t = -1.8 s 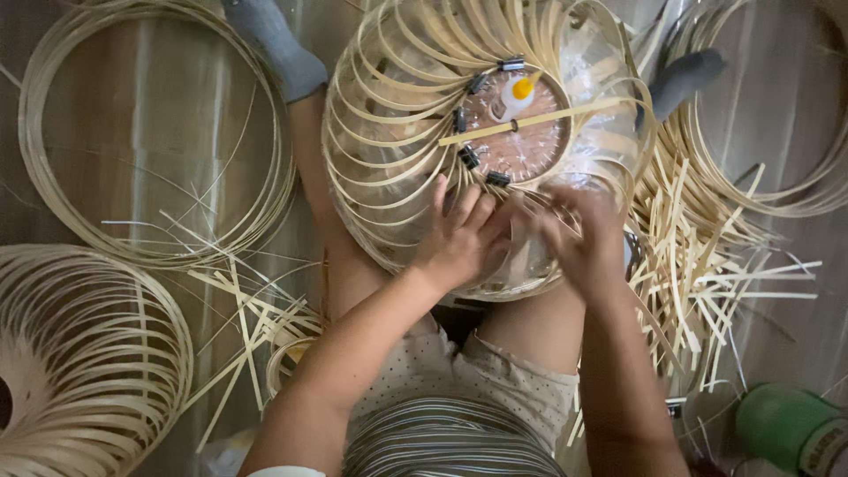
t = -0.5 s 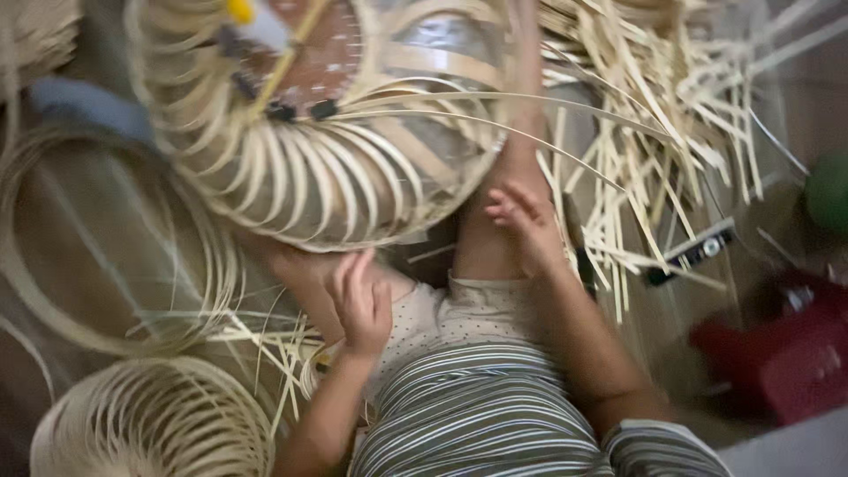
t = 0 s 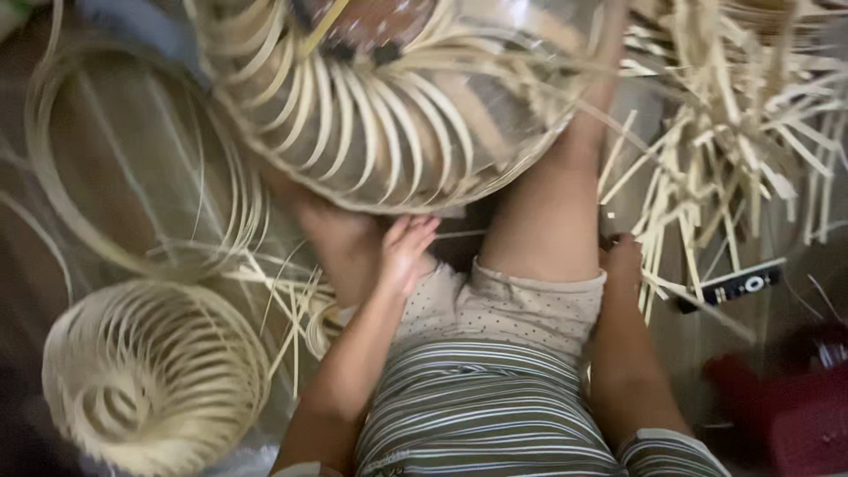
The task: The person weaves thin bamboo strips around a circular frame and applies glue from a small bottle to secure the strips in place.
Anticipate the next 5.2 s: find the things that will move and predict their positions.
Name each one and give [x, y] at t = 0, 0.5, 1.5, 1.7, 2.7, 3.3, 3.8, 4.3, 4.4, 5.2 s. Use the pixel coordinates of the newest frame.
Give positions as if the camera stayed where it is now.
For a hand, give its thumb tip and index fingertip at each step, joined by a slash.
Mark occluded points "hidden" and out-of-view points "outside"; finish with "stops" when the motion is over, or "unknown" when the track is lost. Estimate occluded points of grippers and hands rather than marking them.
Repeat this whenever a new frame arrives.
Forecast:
round woven bamboo frame: [404, 60] [387, 107] [387, 107] [387, 107] [390, 141] [408, 140] [395, 143] [375, 140] [372, 139] [357, 139]
left hand: [420, 227]/[421, 212] [410, 217]/[412, 202] [382, 224]/[381, 208] [385, 224]/[385, 208] [375, 227]/[365, 193] [379, 229]/[376, 194] [383, 230]/[388, 197] [388, 231]/[395, 199] stops
right hand: [595, 245]/[613, 239] [647, 208]/[653, 201] [546, 143]/[547, 123] [574, 146]/[574, 130] [424, 195]/[409, 190] [411, 200]/[400, 188] [569, 111]/[588, 73] [452, 216]/[459, 204] [444, 202]/[454, 191] [442, 191]/[456, 187]

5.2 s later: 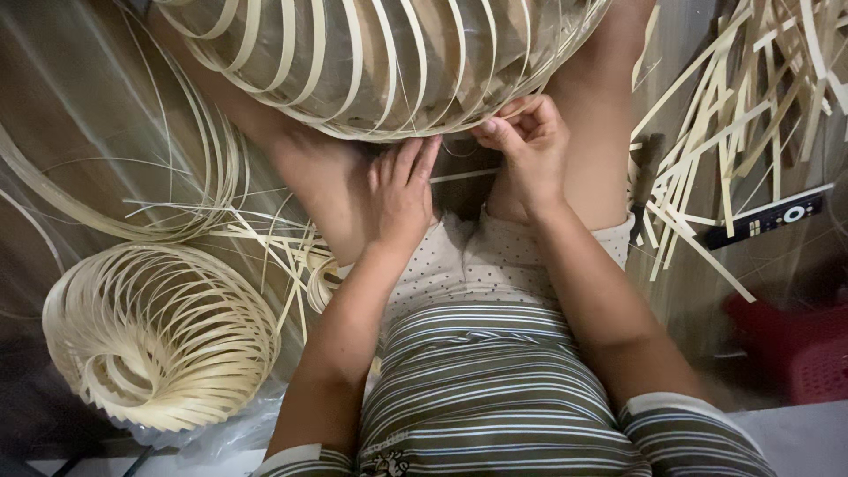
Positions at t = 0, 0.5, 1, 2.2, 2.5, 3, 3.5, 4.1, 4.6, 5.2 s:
round woven bamboo frame: [384, 56] [385, 62] [387, 66] [371, 5] outside outside outside outside outside outside
left hand: [425, 177]/[436, 137] [424, 178]/[438, 138] [419, 180]/[434, 141] [421, 183]/[431, 138] [420, 182]/[420, 146] [416, 183]/[422, 143] [418, 189]/[412, 145] [286, 191]/[268, 154] [367, 120]/[339, 67] [348, 108]/[323, 58]
right hand: [491, 120]/[509, 114] [490, 122]/[507, 116] [492, 125]/[510, 119] [542, 123]/[543, 114] [559, 111]/[557, 102] [509, 154]/[506, 140] outside [479, 187]/[476, 165] [538, 174]/[532, 147] [586, 139]/[584, 110]

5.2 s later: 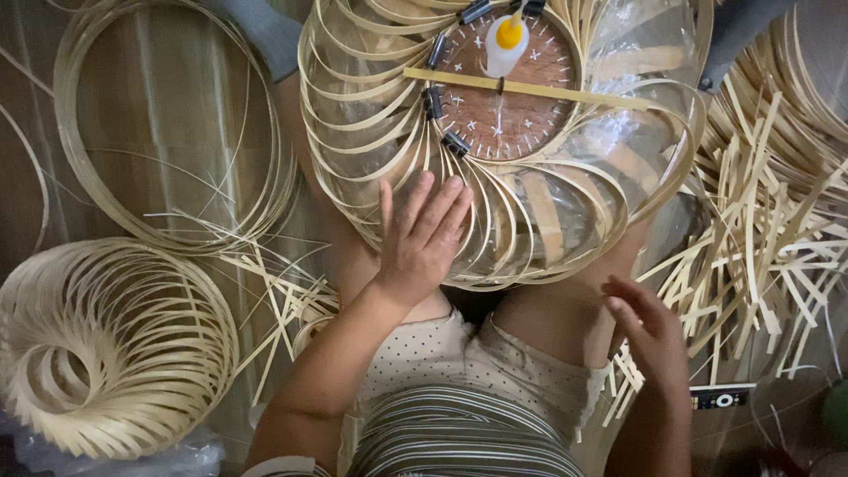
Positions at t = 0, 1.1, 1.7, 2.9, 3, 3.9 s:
round woven bamboo frame: [504, 106] [524, 97] [548, 104] [507, 113] [505, 116] [501, 118]
short bamboo strip: hidden hidden hidden [586, 276] [608, 261] [581, 249]
left hand: [461, 223]/[470, 191] [439, 255]/[444, 224] [447, 255]/[447, 224] [504, 246]/[506, 213] [509, 247]/[511, 212] [518, 251]/[519, 208]
right hand: [613, 300]/[613, 277] [650, 249]/[652, 249] [765, 254]/[764, 254] [598, 251]/[581, 228] [597, 241]/[574, 219] [564, 228]/[541, 200]

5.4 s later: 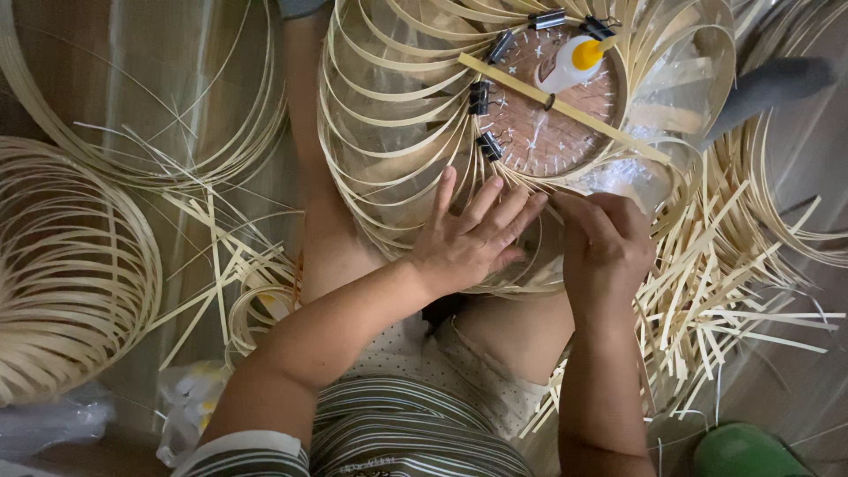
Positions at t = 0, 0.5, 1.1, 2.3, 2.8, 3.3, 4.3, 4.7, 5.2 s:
glue bottle with yellow cap: [571, 65] [571, 65] [571, 65] [605, 241] [575, 244] [571, 237] [581, 242] [584, 241] [667, 142]
left hand: [526, 254]/[541, 202] [524, 250]/[540, 200] [527, 244]/[541, 197] [531, 247]/[543, 194] [536, 243]/[536, 195] stops
right hand: [574, 209]/[567, 192] [573, 206]/[567, 195] [568, 199]/[568, 193] [573, 254]/[620, 220] [549, 245]/[591, 219] [541, 236]/[586, 214] [555, 235]/[595, 221] [565, 236]/[603, 219] [616, 147]/[659, 117]

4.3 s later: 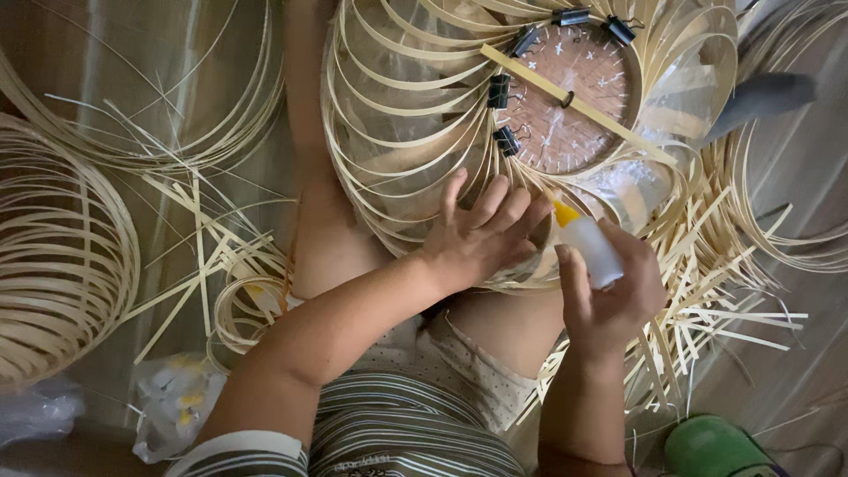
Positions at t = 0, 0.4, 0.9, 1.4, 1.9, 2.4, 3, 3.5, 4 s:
glue bottle with yellow cap: [588, 248] [592, 246] [681, 153] [581, 60] stops
black binder clip: [619, 29] [619, 29] [619, 29] [622, 30] [624, 30] [542, 160] [532, 158] [531, 157] [534, 165]
left hand: [534, 244]/[544, 196] [542, 244]/[544, 192] [535, 241]/[553, 194] [533, 241]/[551, 194] [535, 249]/[558, 194] [532, 246]/[525, 216] [532, 246]/[528, 214] [534, 243]/[530, 214] [534, 240]/[548, 194]
right hand: [563, 239]/[604, 227] [573, 241]/[612, 225] [630, 154]/[674, 127] [568, 83]/[612, 44] [638, 54]/[648, 31] [551, 170]/[561, 146] [548, 167]/[551, 145] [548, 164]/[553, 139] [547, 268]/[565, 234]

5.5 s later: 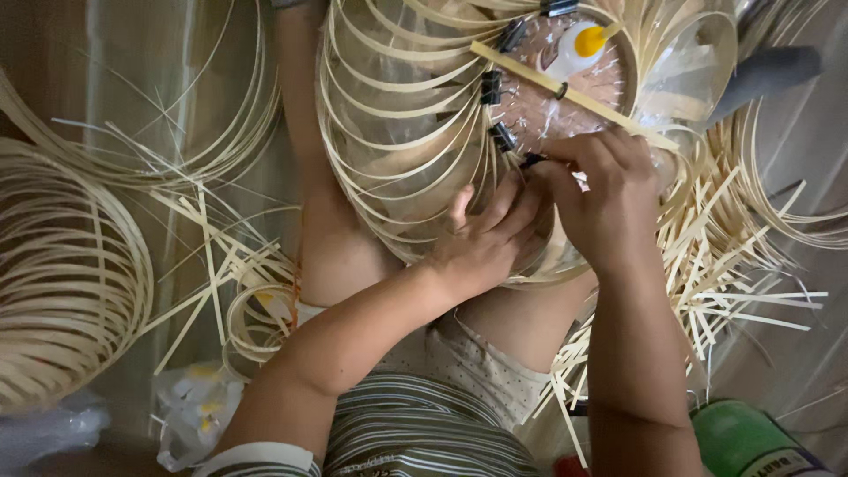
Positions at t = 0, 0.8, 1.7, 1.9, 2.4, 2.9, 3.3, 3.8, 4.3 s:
round woven bamboo frame: [527, 106] [540, 108] [584, 133] [602, 135] [586, 125] [600, 140] [607, 163] [607, 163] [610, 221]
black binder clip: [533, 160] [536, 160] [570, 158] [570, 158] [570, 158] [570, 158] [570, 158] [570, 158] hidden
left hand: [523, 239]/[550, 211] [534, 238]/[530, 214] [532, 233]/[550, 192] [536, 233]/[550, 192] [524, 229]/[530, 213] [530, 236]/[548, 202] [502, 251]/[520, 223] [411, 265]/[405, 242] [430, 231]/[430, 208]
right hand: [545, 162]/[554, 154] [544, 169]/[560, 135] [578, 276]/[609, 254] [567, 231]/[596, 200] [583, 249]/[608, 222] [609, 336]/[628, 317] [547, 355]/[542, 336] [525, 328]/[515, 307] [521, 262]/[518, 254]

